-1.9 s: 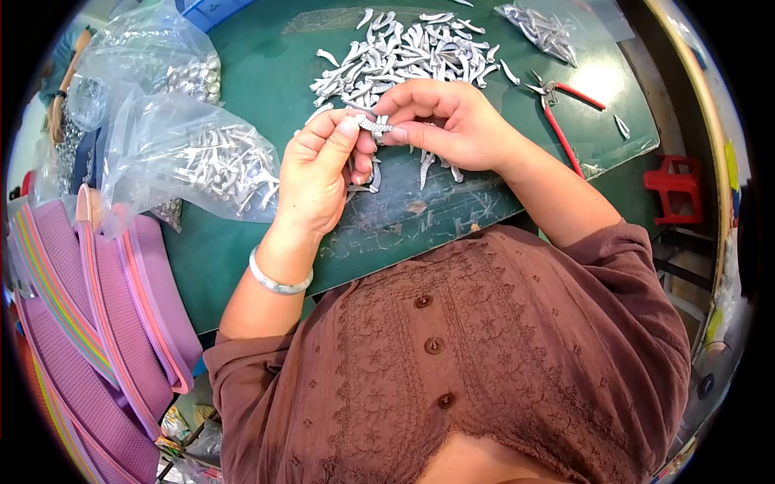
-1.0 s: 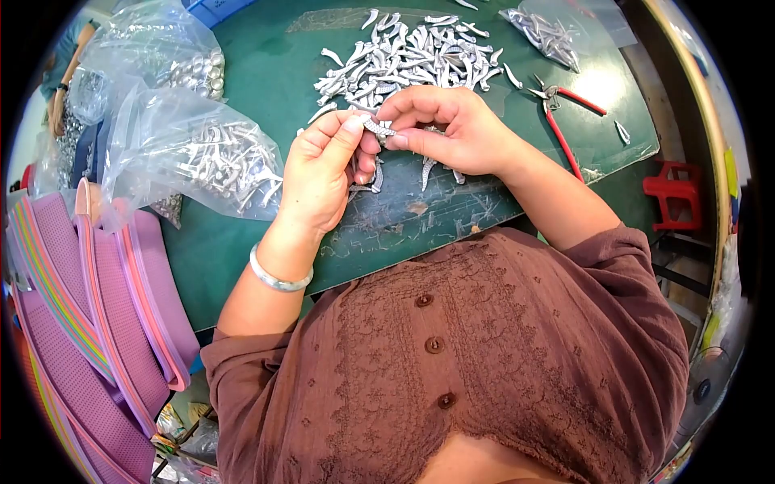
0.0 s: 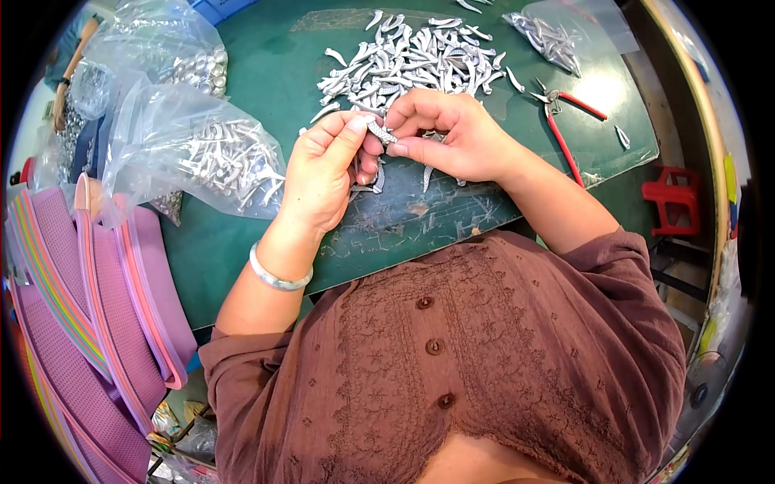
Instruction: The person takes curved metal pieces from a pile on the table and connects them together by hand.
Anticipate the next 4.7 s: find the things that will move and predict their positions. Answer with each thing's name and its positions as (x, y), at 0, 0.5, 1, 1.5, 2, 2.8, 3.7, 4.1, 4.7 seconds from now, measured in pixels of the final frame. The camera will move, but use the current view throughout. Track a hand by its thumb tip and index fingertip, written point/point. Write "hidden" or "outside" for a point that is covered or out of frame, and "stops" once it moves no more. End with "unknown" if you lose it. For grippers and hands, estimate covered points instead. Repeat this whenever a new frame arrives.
curved silver metal piece: (380, 133) (379, 127) (377, 124) (476, 121) (529, 161) stops
left hand: (359, 119)/(377, 123) (356, 117)/(374, 115) (353, 116)/(371, 113) (457, 99)/(476, 108) (520, 140)/(530, 152) (514, 144)/(525, 156) (515, 149)/(523, 158) stops
right hand: (402, 149)/(392, 129) (403, 136)/(394, 117) (401, 132)/(392, 114) (490, 144)/(490, 122) (537, 180)/(539, 165) (531, 185)/(530, 171) (539, 179)/(536, 164) (541, 175)/(538, 160) (543, 169)/(539, 154)

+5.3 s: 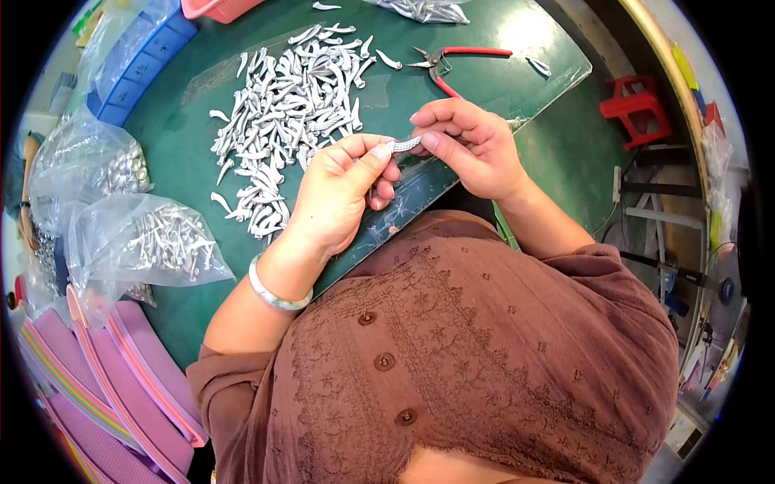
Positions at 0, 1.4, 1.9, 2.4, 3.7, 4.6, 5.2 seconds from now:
curved silver metal piece: (406, 145) hidden (409, 147) (415, 151) (319, 0) hidden hidden
curved silver metal piece: hidden hidden hidden hidden hidden (295, 40) (228, 161)

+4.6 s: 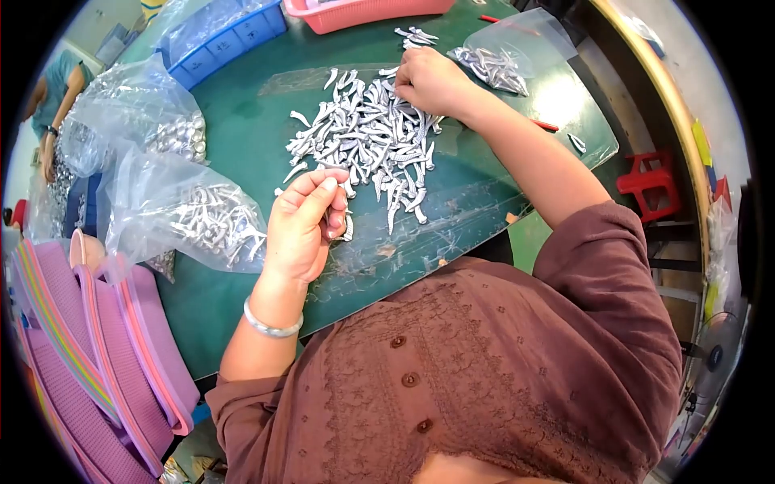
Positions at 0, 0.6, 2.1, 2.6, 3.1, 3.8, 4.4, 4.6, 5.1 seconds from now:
curved silver metal piece: (390, 73) (326, 162) (337, 166) (338, 168) (333, 165) (324, 165) (327, 167) hidden hidden
small bunch of curved metal pieces: hidden hidden hidden hidden hidden (313, 204) (318, 199) (319, 199) (331, 218)
left hand: (331, 182)/(344, 176) (314, 174)/(327, 174) (314, 172)/(327, 177) (317, 173)/(331, 177) (315, 174)/(328, 163) (303, 171)/(316, 166) (308, 178)/(314, 168) (316, 179)/(318, 167) (326, 182)/(341, 176)
right hand: (402, 88)/(403, 84) (350, 153)/(354, 148) (360, 154)/(362, 157) (361, 159)/(363, 158) (359, 158)/(357, 154) (359, 158)/(356, 154) (367, 168)/(357, 156) (370, 166)/(361, 156) (355, 154)/(356, 147)

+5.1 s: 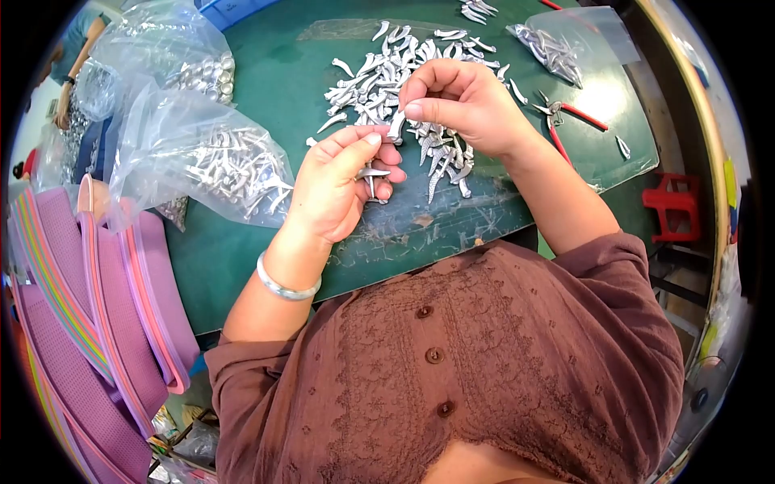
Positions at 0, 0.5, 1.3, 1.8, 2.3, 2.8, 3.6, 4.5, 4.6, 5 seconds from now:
curved silver metal piece: (397, 125) (391, 117) (387, 122) (388, 121) (374, 115) hidden hidden hidden hidden hidden
small bunch of curved metal pieces: (372, 177) (364, 173) (367, 168) (366, 166) (357, 153) (342, 152) (354, 158) (354, 160) stops
left hand: (371, 136)/(389, 133) (361, 131)/(381, 130) (370, 131)/(378, 119) (366, 130)/(373, 119) (347, 121)/(360, 113) (335, 122)/(346, 115) (349, 125)/(360, 118) (352, 127)/(365, 121) (353, 128)/(365, 122) (360, 131)/(372, 126)
right hand: (411, 110)/(412, 103) (410, 107)/(410, 101) (411, 122)/(410, 110) (411, 121)/(406, 109) (415, 116)/(406, 103) (433, 106)/(412, 103) (412, 119)/(421, 115) (568, 42)/(567, 33) (500, 93)/(501, 84) (449, 130)/(454, 126)

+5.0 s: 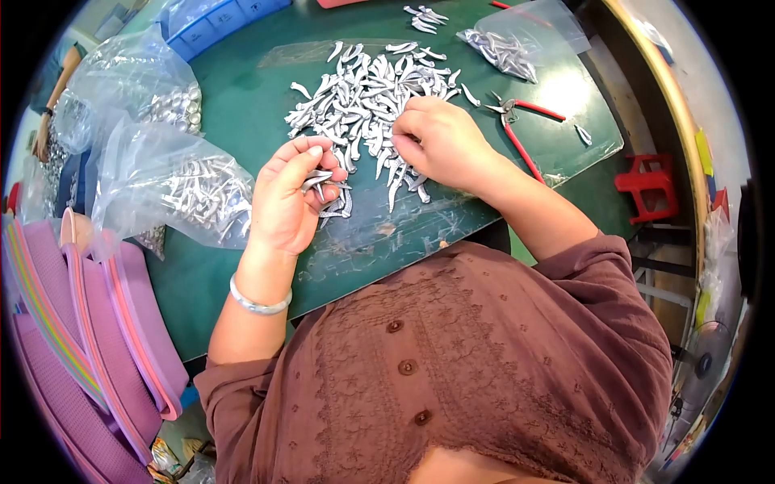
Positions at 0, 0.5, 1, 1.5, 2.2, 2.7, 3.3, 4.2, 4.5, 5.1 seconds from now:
curved silver metal piece: hidden (368, 139) (360, 149) (356, 145) (358, 152) (358, 153) (369, 158) (366, 162) (367, 160) (373, 157)
small bunch of curved metal pieces: (317, 180) (334, 192) (333, 193) (329, 188) (319, 173) (319, 172) (328, 182) (333, 183) (334, 186) (352, 202)
left hand: (316, 149)/(327, 144) (335, 159)/(352, 151) (335, 156)/(348, 154) (335, 154)/(340, 143) (349, 165)/(347, 140) (347, 162)/(348, 142) (325, 147)/(334, 149) (371, 176)/(364, 172) (372, 176)/(368, 173) (363, 169)/(367, 171)
right hand: (401, 140)/(406, 136) (388, 139)/(387, 140) (380, 145)/(378, 146) (379, 148)/(370, 146) (384, 152)/(376, 145) (383, 154)/(375, 146) (386, 144)/(375, 129) (381, 166)/(365, 138) (381, 165)/(363, 149) (386, 165)/(367, 127)

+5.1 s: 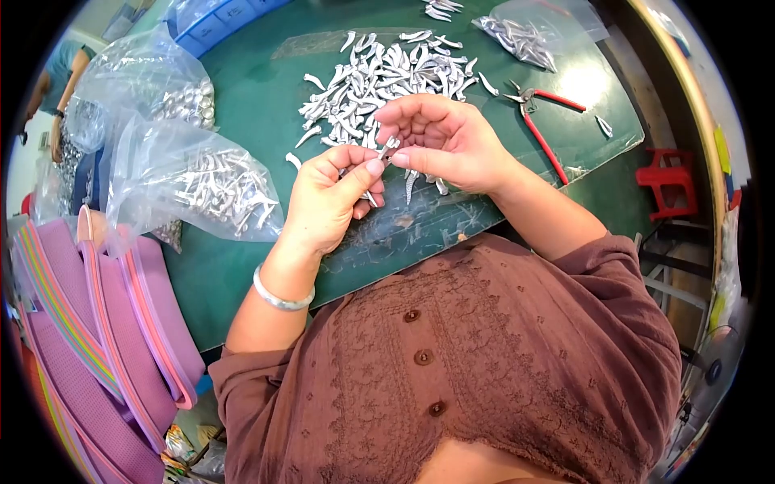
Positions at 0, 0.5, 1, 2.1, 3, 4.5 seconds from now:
small bunch of curved metal pieces: (367, 195) (361, 192) (358, 190) (356, 190) (356, 189) (71, 192)
left hand: (378, 161)/(382, 164) (365, 156)/(374, 153) (361, 157)/(374, 153) (355, 154)/(372, 154) (354, 154)/(370, 155) (57, 161)/(65, 154)
right hand: (401, 158)/(381, 119) (404, 144)/(387, 115) (408, 140)/(387, 113) (406, 139)/(387, 114) (402, 142)/(385, 118) (409, 150)/(391, 127)

